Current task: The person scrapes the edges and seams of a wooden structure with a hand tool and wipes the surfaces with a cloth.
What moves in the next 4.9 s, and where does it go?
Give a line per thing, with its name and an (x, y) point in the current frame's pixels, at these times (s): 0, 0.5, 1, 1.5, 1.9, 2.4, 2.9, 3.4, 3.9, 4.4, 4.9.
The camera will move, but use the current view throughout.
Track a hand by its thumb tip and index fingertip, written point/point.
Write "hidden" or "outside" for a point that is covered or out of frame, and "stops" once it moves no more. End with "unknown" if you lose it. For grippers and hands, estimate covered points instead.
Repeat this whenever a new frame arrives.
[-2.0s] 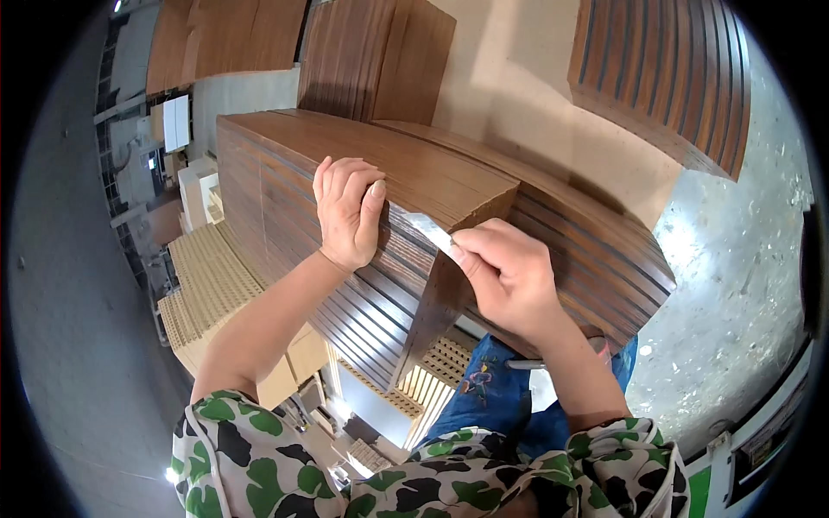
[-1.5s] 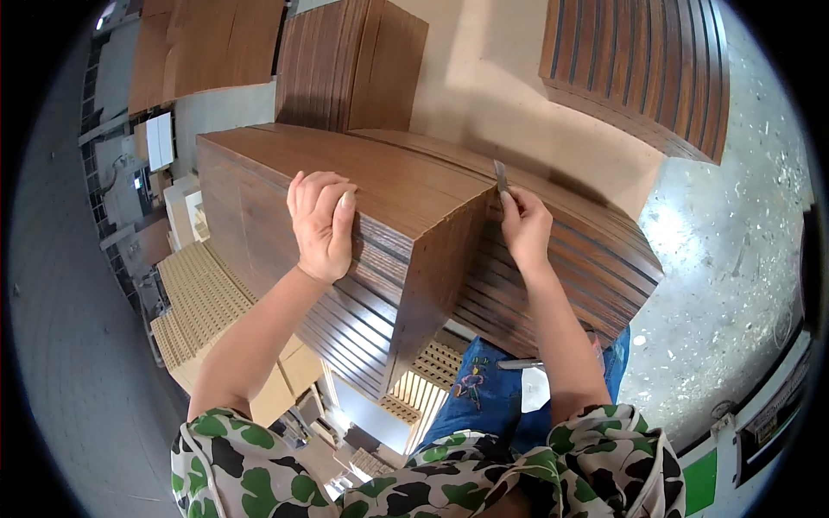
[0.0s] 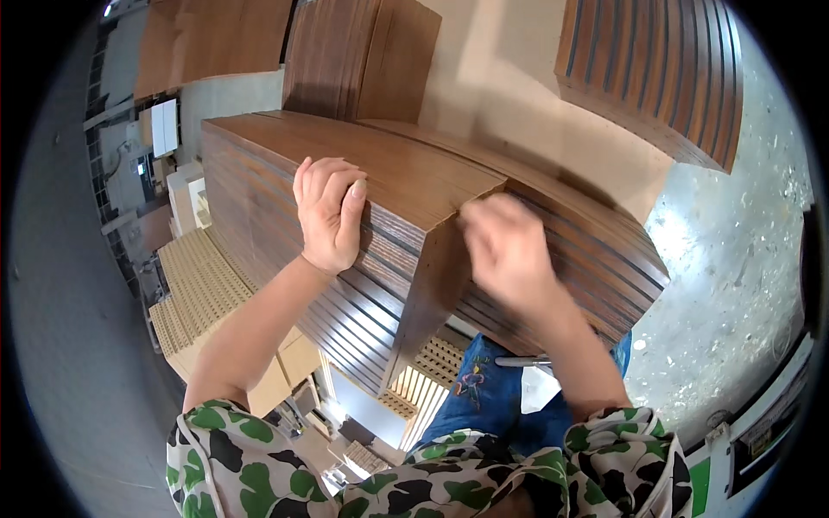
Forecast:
flat metal scraper blade: (459, 207) (510, 178) (461, 206) (403, 289) (581, 278) (582, 275) (582, 276) (580, 278) (529, 213) (440, 229) (514, 189)
left hand: (360, 188)/(363, 177) (366, 184)/(370, 172) (353, 188)/(358, 176) (355, 183)/(357, 175) (431, 228)/(412, 199) (457, 193)/(420, 181) (456, 202)/(428, 178) (468, 193)/(443, 177) (377, 169)/(379, 175) (365, 181)/(370, 188) (378, 175)/(382, 182)
right hand: (472, 229)/(472, 225) (516, 190)/(513, 190) (475, 232)/(470, 226) (429, 294)/(429, 291) (584, 275)/(582, 274) (584, 275)/(581, 276) (584, 275)/(581, 276) (583, 278)/(580, 279) (527, 222)/(529, 205) (458, 253)/(455, 242) (515, 204)/(515, 200)

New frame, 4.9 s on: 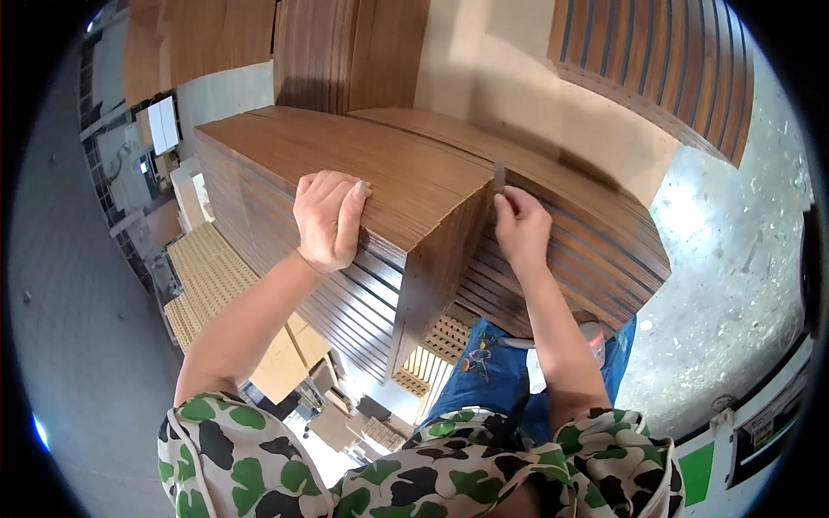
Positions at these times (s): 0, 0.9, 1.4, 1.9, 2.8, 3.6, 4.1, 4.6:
flat metal scraper blade: (499, 183) (503, 170) (489, 180) (453, 194) (471, 197) (503, 167) (506, 168) (520, 166)
right hand: (500, 198)/(500, 194) (507, 184)/(506, 179) (491, 193)/(490, 188) (460, 218)/(458, 210) (478, 212)/(474, 201) (512, 174)/(511, 172) (517, 174)/(514, 169) (518, 177)/(519, 173)

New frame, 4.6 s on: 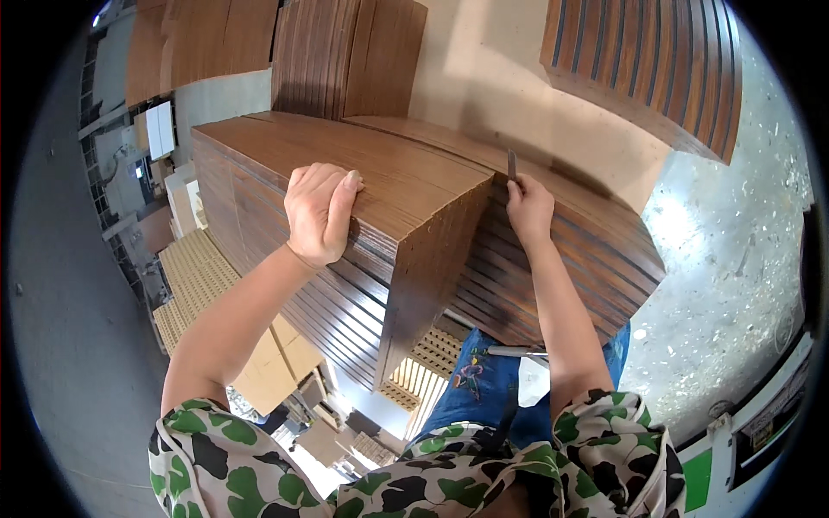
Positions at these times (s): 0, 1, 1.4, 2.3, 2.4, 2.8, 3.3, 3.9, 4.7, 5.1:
flat metal scraper blade: (512, 171) (450, 192) (491, 168) (502, 177) (496, 173) (489, 167) (478, 183) (471, 180) (563, 244) (562, 246)
left hand: (348, 180)/(355, 187) (354, 176)/(359, 186) (359, 175)/(363, 186) (347, 182)/(353, 188) (343, 182)/(349, 188) (339, 184)/(347, 191) (357, 175)/(362, 184) (357, 176)/(361, 184) (439, 205)/(412, 183) (449, 194)/(421, 178)
right hand: (510, 182)/(511, 178) (461, 217)/(457, 203) (499, 175)/(497, 172) (498, 185)/(503, 179) (493, 185)/(498, 178) (492, 187)/(492, 181) (476, 198)/(480, 189) (479, 193)/(479, 191) (565, 247)/(563, 245) (563, 249)/(561, 246)

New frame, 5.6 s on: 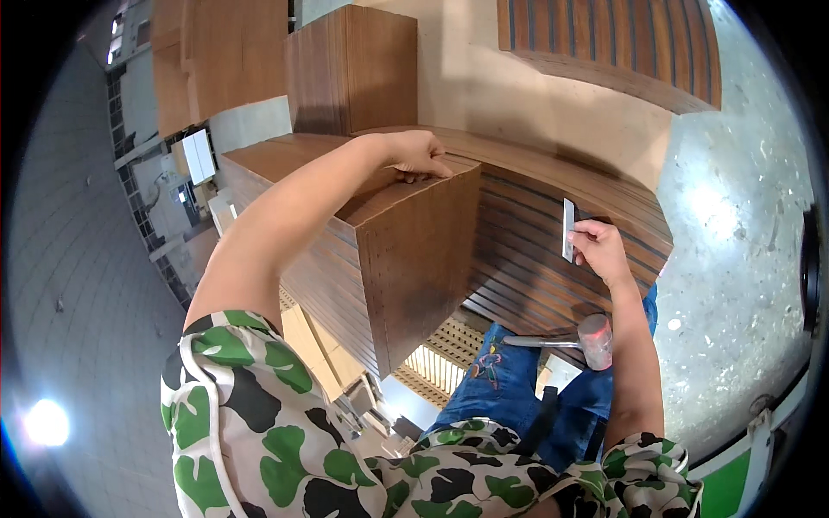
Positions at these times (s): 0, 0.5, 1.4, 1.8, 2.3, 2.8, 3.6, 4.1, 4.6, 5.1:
flat metal scraper blade: (567, 231) (569, 231) (569, 231) (569, 231) (566, 230) (507, 183) (455, 179) (423, 193) (490, 165) (406, 222)
left hand: (451, 182)/(424, 172) (468, 175)/(437, 173) (484, 168)/(463, 156) (478, 177)/(460, 165) (461, 180)/(441, 169) (333, 212)/(340, 195) (337, 220)/(344, 204) (333, 225)/(342, 209) (347, 208)/(351, 191) (341, 217)/(343, 205)
right hand: (569, 234)/(568, 231) (570, 235)/(569, 232) (571, 235)/(568, 233) (571, 235)/(568, 233) (568, 234)/(566, 231) (507, 187)/(510, 177) (470, 188)/(464, 186) (436, 206)/(435, 203) (494, 178)/(495, 174) (429, 229)/(419, 221)

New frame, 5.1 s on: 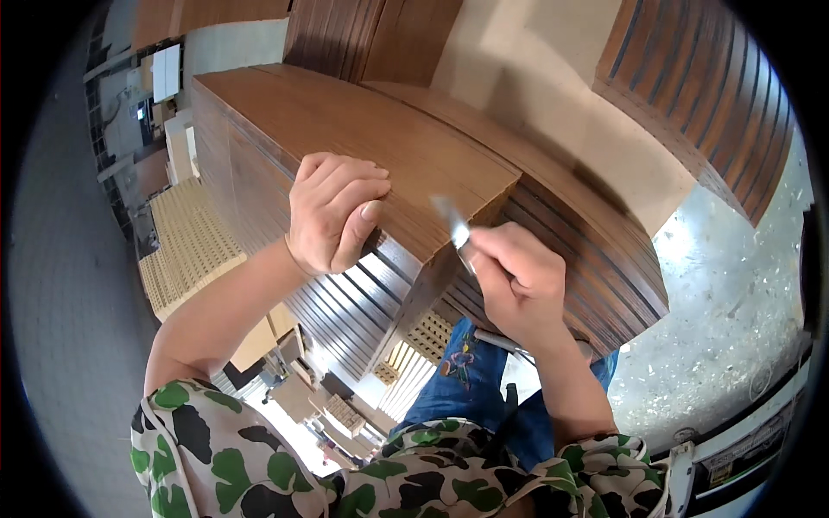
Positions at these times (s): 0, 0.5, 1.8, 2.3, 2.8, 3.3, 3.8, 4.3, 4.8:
flat metal scraper blade: (457, 231) (522, 175) (553, 174) (532, 178) (504, 183) (470, 190) (510, 183) (523, 164) (597, 267)
left hand: (377, 205)/(380, 186) (381, 189)/(392, 172) (382, 187)/(390, 172) (379, 186)/(387, 174) (380, 186)/(387, 173) (368, 189)/(379, 173) (378, 185)/(386, 170) (383, 182)/(393, 169) (424, 169)/(414, 161)
right hand: (483, 248)/(477, 237) (519, 203)/(518, 201) (549, 189)/(550, 180) (430, 304)/(432, 289) (390, 332)/(383, 327) (483, 215)/(482, 207) (508, 201)/(511, 190) (528, 184)/(525, 174) (598, 270)/(599, 265)

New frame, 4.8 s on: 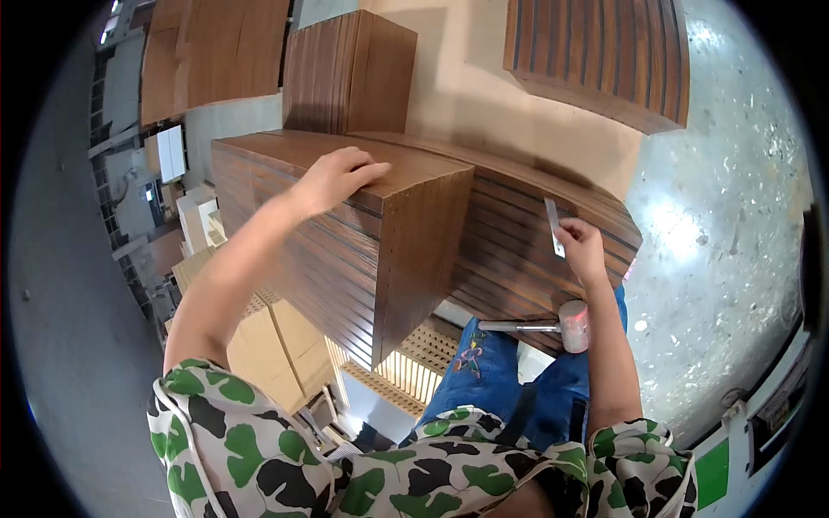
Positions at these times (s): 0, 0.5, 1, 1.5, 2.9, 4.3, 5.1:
flat metal scraper blade: (554, 228) (554, 245) (556, 247) (558, 246) (574, 414) (451, 414) (421, 350)
left hand: (378, 173)/(374, 173) (443, 182)/(412, 170) (435, 185)/(408, 168) (422, 187)/(416, 178) (338, 340)/(350, 335) (390, 343)/(394, 342) (381, 317)/(396, 302)
right hand: (556, 229)/(556, 227) (555, 249)/(555, 246) (558, 251)/(557, 248) (559, 250)/(559, 248) (574, 420)/(580, 414) (446, 412)/(448, 411) (415, 349)/(417, 347)

